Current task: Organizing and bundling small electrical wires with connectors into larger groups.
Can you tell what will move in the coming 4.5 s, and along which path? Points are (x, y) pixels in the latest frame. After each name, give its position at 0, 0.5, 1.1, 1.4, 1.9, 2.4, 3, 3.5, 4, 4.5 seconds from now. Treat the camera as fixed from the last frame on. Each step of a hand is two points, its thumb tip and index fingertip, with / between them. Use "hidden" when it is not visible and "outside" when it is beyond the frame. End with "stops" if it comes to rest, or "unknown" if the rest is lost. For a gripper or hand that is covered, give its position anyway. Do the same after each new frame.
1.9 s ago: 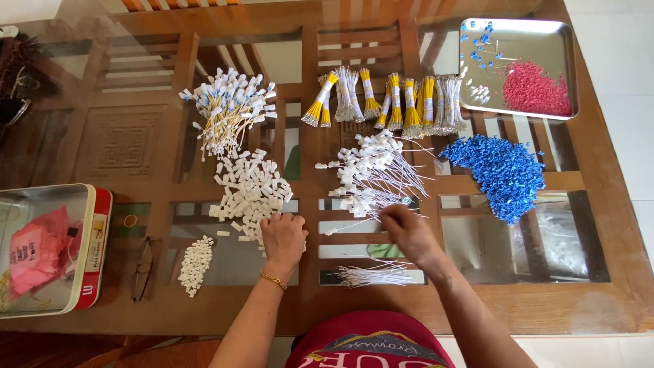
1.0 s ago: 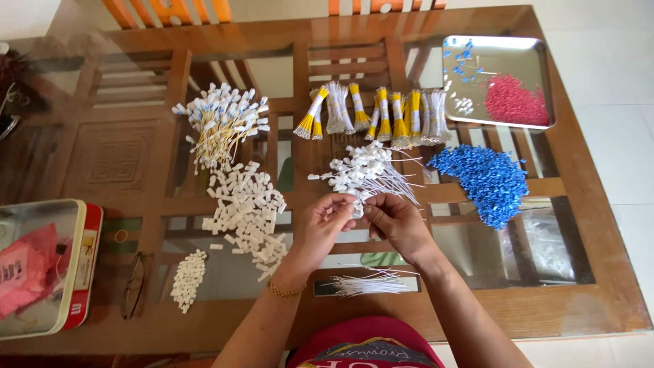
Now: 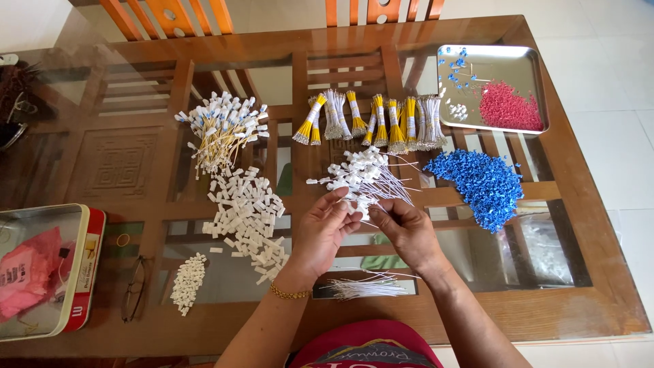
thin white wire: (372, 206) (375, 210) (374, 213) (372, 215) (369, 215) (358, 218) (353, 218) (364, 214) (368, 206) (369, 205)
white plastic connector: (352, 202) (355, 203) (354, 207) (354, 209) (353, 211) (346, 216) (340, 214) hidden hidden hidden
white plastic connector: hidden hidden hidden hidden hidden hidden hidden hidden (283, 218) (354, 202)
left hand: (343, 203)/(347, 191) (343, 205)/(347, 195) (344, 207)/(347, 192) (347, 209)/(350, 194) (347, 213)/(349, 198) (343, 219)/(342, 207) (341, 214)/(343, 212) (324, 221)/(316, 207) (292, 225)/(289, 232) (351, 205)/(355, 196)
right hand: (370, 212)/(370, 212) (369, 221)/(373, 220) (368, 222)/(373, 219) (369, 223)/(374, 218) (365, 222)/(364, 217) (357, 223)/(358, 220) (351, 225)/(354, 224) (357, 217)/(359, 217) (365, 211)/(364, 202) (368, 210)/(367, 206)

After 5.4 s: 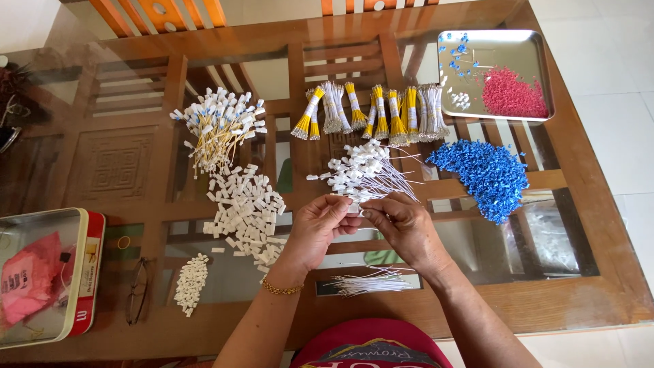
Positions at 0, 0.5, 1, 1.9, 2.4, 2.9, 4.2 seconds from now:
thin white wire: hidden hidden hidden (361, 267) (362, 224) (369, 200) (375, 209)
white plastic connector: hidden hidden hidden (296, 244) (315, 228) (350, 200) (349, 206)
left hand: (344, 203)/(350, 202) (346, 201)/(347, 201) (345, 206)/(344, 195) (304, 251)/(295, 240) (314, 236)/(311, 227) (346, 202)/(349, 193) (339, 205)/(344, 198)
right hand: (366, 212)/(364, 208) (364, 210)/(364, 210) (377, 249)/(378, 249) (353, 260)/(354, 250) (362, 231)/(369, 230) (370, 207)/(369, 202) (368, 213)/(373, 208)

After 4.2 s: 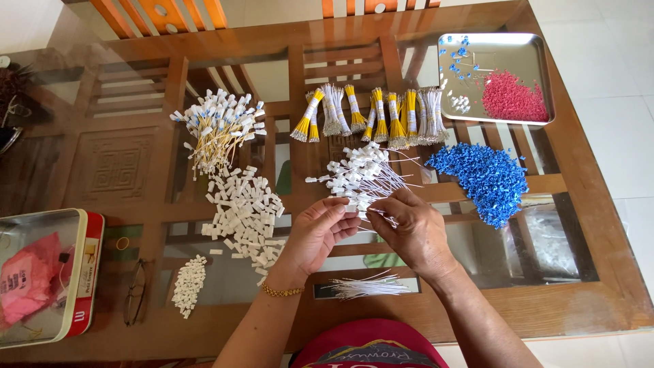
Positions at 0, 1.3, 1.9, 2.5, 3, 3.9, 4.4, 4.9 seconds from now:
thin white wire: (376, 212) (361, 210) (373, 212) (365, 207) (370, 208) (364, 213) (371, 225) hidden
white plastic connector: hidden hidden (290, 219) (350, 208) (349, 205) (351, 209) hidden hidden
left hand: (340, 207)/(346, 200) (344, 211)/(345, 207) (289, 220)/(288, 221) (344, 209)/(348, 202) (342, 208)/(343, 194) (344, 209)/(342, 200) (305, 207)/(302, 196) (293, 208)/(291, 203)
right hand: (369, 216)/(374, 211) (358, 219)/(358, 215) (369, 216)/(372, 208) (366, 213)/(366, 208) (368, 217)/(369, 211) (363, 213)/(363, 210) (357, 227)/(357, 224) (354, 277)/(363, 271)

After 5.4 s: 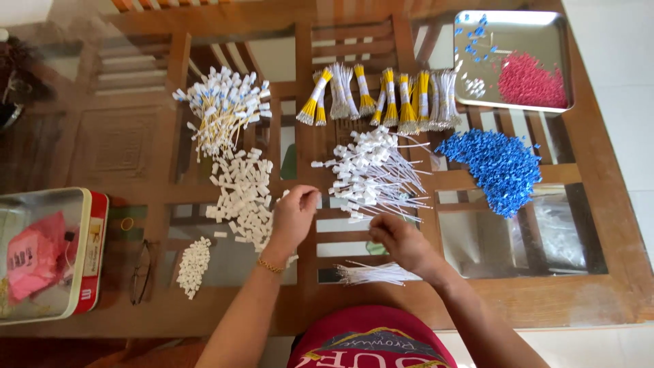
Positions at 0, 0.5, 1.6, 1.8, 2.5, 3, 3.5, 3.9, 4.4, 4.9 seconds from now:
thin white wire: (368, 221) (377, 209) (380, 201) (382, 203) (374, 205) (372, 205) (376, 201) (361, 203) (372, 206) (377, 196)
white plastic connector: (315, 194) (365, 207) (358, 198) (360, 199) (361, 201) (361, 201) (363, 203) (355, 207) hidden hidden
white plastic connector: hidden hidden hidden hidden hidden hidden hidden hidden (281, 204) (352, 190)
left hand: (318, 196)/(317, 192) (365, 213)/(366, 206) (348, 196)/(350, 189) (347, 193)/(349, 188) (353, 200)/(352, 191) (355, 201)/(354, 192) (356, 202)/(356, 195) (355, 205)/(353, 201) (289, 205)/(282, 208) (353, 192)/(355, 184)
right hand: (370, 232)/(369, 231) (381, 220)/(381, 217) (376, 216)/(379, 209) (376, 216)/(380, 211) (376, 214)/(382, 210) (376, 215)/(383, 211) (376, 216)/(377, 209) (367, 218)/(369, 212) (370, 213)/(367, 207) (383, 203)/(378, 198)

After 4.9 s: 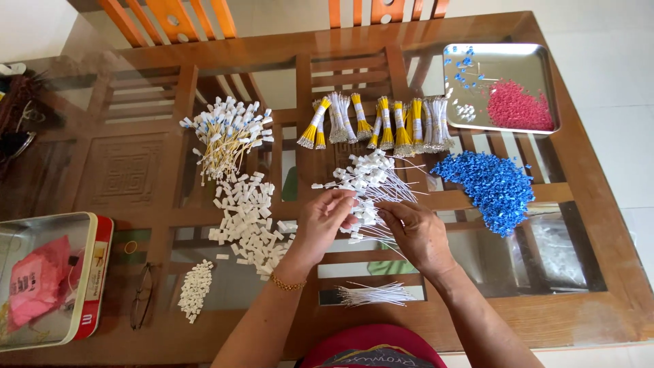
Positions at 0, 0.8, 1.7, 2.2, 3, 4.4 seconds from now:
thin white wire: (376, 205) (375, 208) (376, 210) (376, 214) (361, 218) (378, 208)
white plastic connector: (352, 200) (355, 207) (358, 204) (357, 208) (351, 216) hidden
left hand: (352, 202)/(354, 194) (354, 202)/(357, 204) (345, 195)/(351, 198) (347, 194)/(349, 208) (345, 206)/(343, 220) (347, 209)/(346, 202)
right hand: (382, 212)/(377, 207) (381, 212)/(380, 209) (375, 218)/(380, 215) (376, 220)/(381, 218) (359, 222)/(361, 221) (375, 215)/(375, 213)

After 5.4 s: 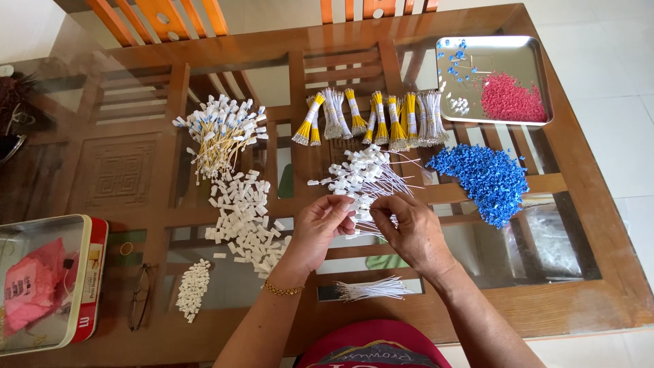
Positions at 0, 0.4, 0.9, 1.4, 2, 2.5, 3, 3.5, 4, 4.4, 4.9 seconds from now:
thin white wire: hidden hidden hidden hidden hidden (357, 289) (362, 230) (365, 211) (369, 204) stops
white plastic connector: hidden hidden hidden hidden hidden (272, 218) (279, 216) (352, 210) (352, 206) stops
left hand: (347, 204)/(352, 199) (345, 203)/(353, 201) (345, 207)/(354, 203) (348, 208)/(353, 205) (308, 219)/(299, 208) (288, 231)/(279, 222) (280, 222)/(280, 216) (352, 213)/(352, 206) (347, 206)/(352, 198) (338, 200)/(338, 188) (341, 201)/(342, 188)
right hand: (372, 214)/(374, 208) (372, 216)/(377, 212) (369, 219)/(374, 217) (364, 221)/(365, 217) (359, 218)/(358, 214) (351, 293)/(358, 285) (365, 239)/(364, 235) (365, 222)/(367, 215) (366, 215)/(367, 212) (369, 216)/(371, 217) (370, 214)/(374, 212)

